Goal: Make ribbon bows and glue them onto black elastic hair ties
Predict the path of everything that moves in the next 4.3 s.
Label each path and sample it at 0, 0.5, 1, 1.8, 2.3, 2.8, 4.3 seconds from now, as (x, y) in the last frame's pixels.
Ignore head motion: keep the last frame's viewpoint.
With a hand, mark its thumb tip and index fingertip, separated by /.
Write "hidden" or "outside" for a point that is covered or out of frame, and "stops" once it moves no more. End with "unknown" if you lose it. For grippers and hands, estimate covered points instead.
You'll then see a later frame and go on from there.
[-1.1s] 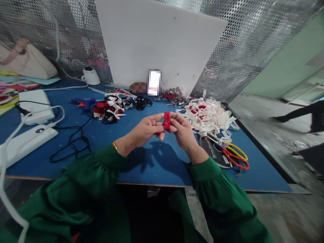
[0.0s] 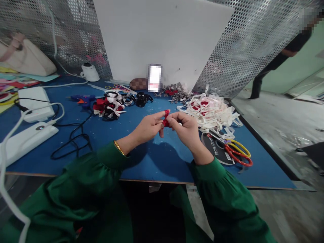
left hand: (164, 125)/(172, 113) (164, 126)/(172, 113) (165, 132)/(176, 125) (170, 125)/(175, 109) (167, 121)/(171, 109) (168, 130)/(175, 127) (168, 119)/(166, 127)
right hand: (169, 118)/(168, 123) (166, 120)/(163, 123) (167, 124)/(167, 112) (165, 122)/(168, 126) (172, 120)/(176, 127) (173, 115)/(175, 125) (169, 117)/(172, 122)

